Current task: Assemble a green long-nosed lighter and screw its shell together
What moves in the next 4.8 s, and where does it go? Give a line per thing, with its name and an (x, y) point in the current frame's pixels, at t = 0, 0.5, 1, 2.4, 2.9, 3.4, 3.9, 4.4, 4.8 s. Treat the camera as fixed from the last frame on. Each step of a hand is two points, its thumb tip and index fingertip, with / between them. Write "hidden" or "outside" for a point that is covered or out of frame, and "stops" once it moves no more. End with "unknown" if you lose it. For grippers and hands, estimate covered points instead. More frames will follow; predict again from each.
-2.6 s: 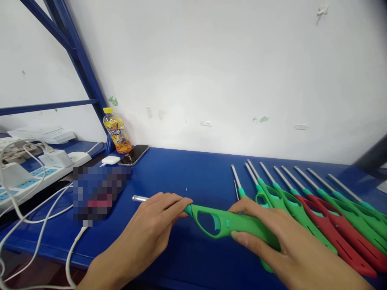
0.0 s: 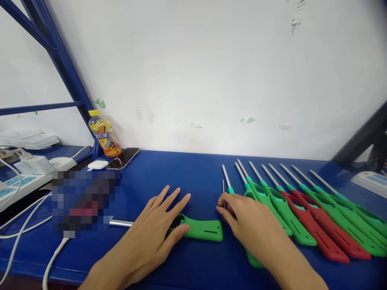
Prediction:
small red-handled screwdriver: (224, 198) (220, 203) (218, 198) (218, 194) (231, 185) (249, 208) hidden (233, 222) (233, 223)
left hand: (183, 225)/(190, 197) (175, 215)/(182, 192) (165, 205)/(175, 188) (155, 207)/(175, 202) (166, 204)/(177, 198) (182, 210)/(187, 192) (190, 215)/(187, 190) (193, 219)/(192, 189) (194, 223)/(193, 192)
right hand: (224, 207)/(222, 212) (222, 208)/(220, 217) (219, 207)/(220, 210) (220, 205)/(220, 208) (237, 188)/(230, 189) (249, 187)/(240, 208) (247, 199)/(232, 224) (241, 199)/(229, 221) (233, 200)/(226, 207)

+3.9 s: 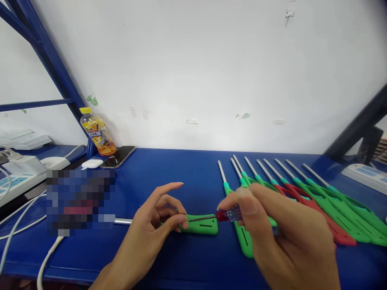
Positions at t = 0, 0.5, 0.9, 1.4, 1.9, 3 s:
green long-nosed lighter: (189, 225) (189, 225) (189, 225) (189, 225) (189, 225) (169, 222)
small red-handled screwdriver: (221, 215) (217, 213) (216, 213) (227, 210) (223, 205) (211, 192)
left hand: (184, 210)/(181, 186) (187, 214)/(186, 185) (188, 218)/(187, 188) (213, 218)/(221, 198) (210, 220)/(222, 200) (192, 234)/(203, 221)
right hand: (236, 191)/(223, 217) (231, 192)/(219, 214) (223, 193)/(217, 201) (230, 194)/(228, 202) (224, 191)/(225, 204) (212, 187)/(205, 180)

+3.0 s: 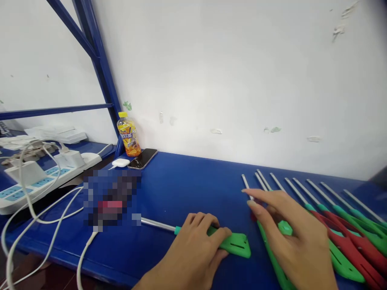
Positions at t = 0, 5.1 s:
small red-handled screwdriver: (252, 209) (253, 217)
right hand: (252, 205)/(244, 196) (251, 201)/(233, 194)

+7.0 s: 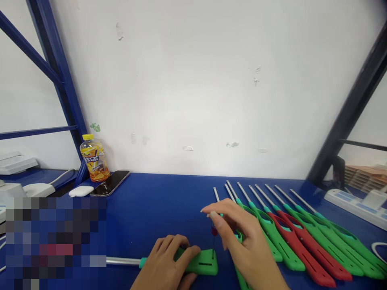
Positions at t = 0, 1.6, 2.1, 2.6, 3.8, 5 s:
green long-nosed lighter: (178, 259) hidden hidden (178, 260) (167, 258) (194, 245)
small red-handled screwdriver: (215, 231) (215, 226) (220, 218) hidden hidden (208, 213)
right hand: (212, 213)/(201, 213) (207, 215)/(203, 218) (215, 211)/(209, 211) (223, 212)/(218, 210) (215, 216)/(197, 219) (297, 196)/(290, 188)

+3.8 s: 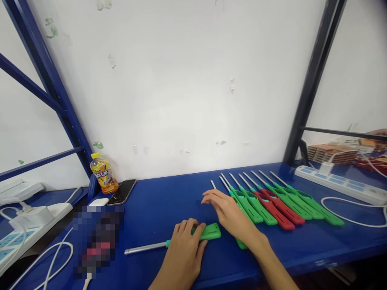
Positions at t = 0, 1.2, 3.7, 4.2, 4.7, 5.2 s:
green long-nosed lighter: (184, 237) (202, 225) (202, 223) (198, 224) (195, 225) (189, 227)
left hand: (201, 238)/(207, 225) (187, 247)/(210, 230) (190, 239)/(205, 218) (190, 238)/(200, 220) (198, 242)/(205, 221) (205, 240)/(206, 228)
right hand: (214, 200)/(202, 204) (268, 176)/(264, 171) (295, 185)/(300, 184) (208, 212)/(196, 202) (213, 214)/(196, 201) (210, 210)/(202, 208)

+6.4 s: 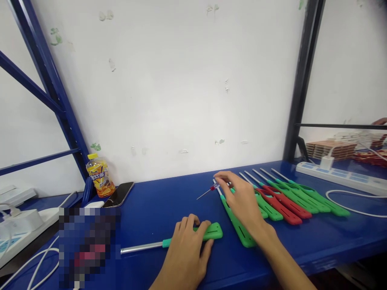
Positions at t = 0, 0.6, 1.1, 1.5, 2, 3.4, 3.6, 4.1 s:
small red-handled screwdriver: (212, 189) (217, 199) (218, 202) stops
right hand: (220, 178)/(214, 178) (218, 182)/(212, 189) (216, 185)/(211, 193) (209, 191)/(205, 194) (212, 184)/(206, 192) stops

